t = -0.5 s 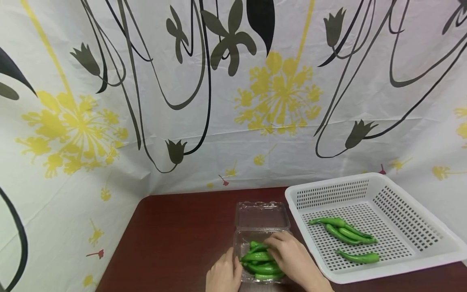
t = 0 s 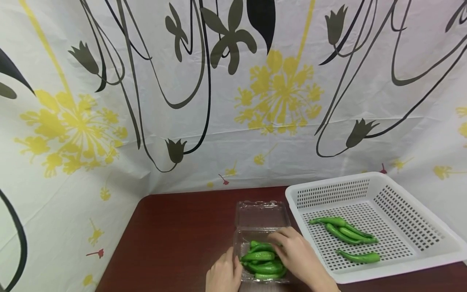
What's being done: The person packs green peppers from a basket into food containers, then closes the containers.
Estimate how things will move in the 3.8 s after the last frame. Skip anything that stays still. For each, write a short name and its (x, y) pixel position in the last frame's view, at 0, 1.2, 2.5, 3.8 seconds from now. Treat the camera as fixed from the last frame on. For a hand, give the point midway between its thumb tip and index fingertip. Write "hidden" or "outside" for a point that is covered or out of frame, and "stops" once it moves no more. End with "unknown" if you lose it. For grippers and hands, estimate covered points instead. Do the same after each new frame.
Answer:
right hand: (274, 243) (295, 227) (317, 223) (329, 231)

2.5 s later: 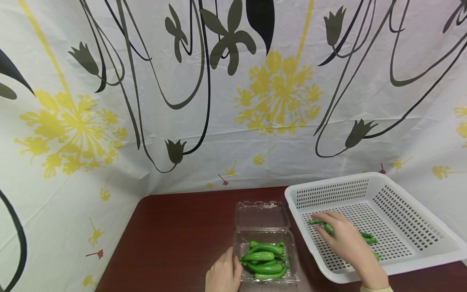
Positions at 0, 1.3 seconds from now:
right hand: (317, 223) (328, 231)

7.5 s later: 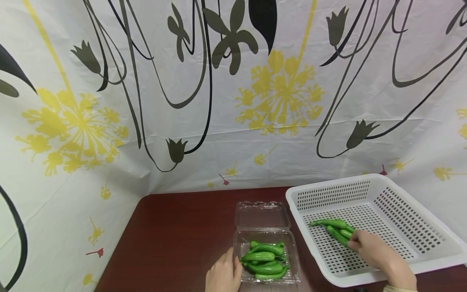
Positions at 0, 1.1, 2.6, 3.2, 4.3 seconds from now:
green pepper: (350, 240) (348, 234) (340, 228) (334, 229) (324, 227)
right hand: (355, 246) (352, 236) (345, 229) (339, 230) (326, 230)

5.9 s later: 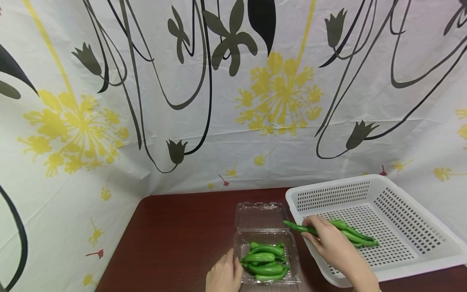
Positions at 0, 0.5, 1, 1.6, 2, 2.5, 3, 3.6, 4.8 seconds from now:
green pepper: (304, 229) (300, 229) (294, 231) (284, 235) (279, 238) (275, 240) (270, 244) (267, 248) (264, 254)
right hand: (307, 232) (303, 231) (296, 233) (287, 236) (282, 240) (278, 242) (274, 246) (272, 249) (268, 256)

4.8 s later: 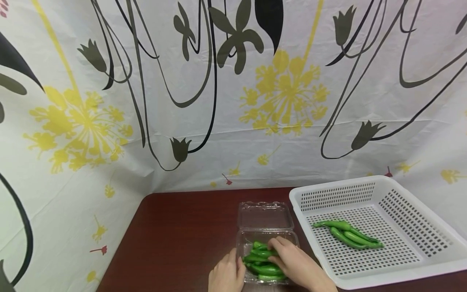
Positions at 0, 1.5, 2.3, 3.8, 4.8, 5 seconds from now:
right hand: (271, 256) (274, 264) (275, 263) (281, 244) (289, 234) (290, 233)

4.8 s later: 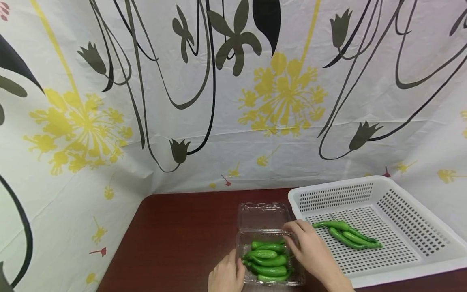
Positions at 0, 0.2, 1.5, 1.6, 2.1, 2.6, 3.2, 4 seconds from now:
right hand: (288, 234) (289, 233) (305, 225) (306, 225) (311, 225) (315, 224) (323, 223) (331, 224)

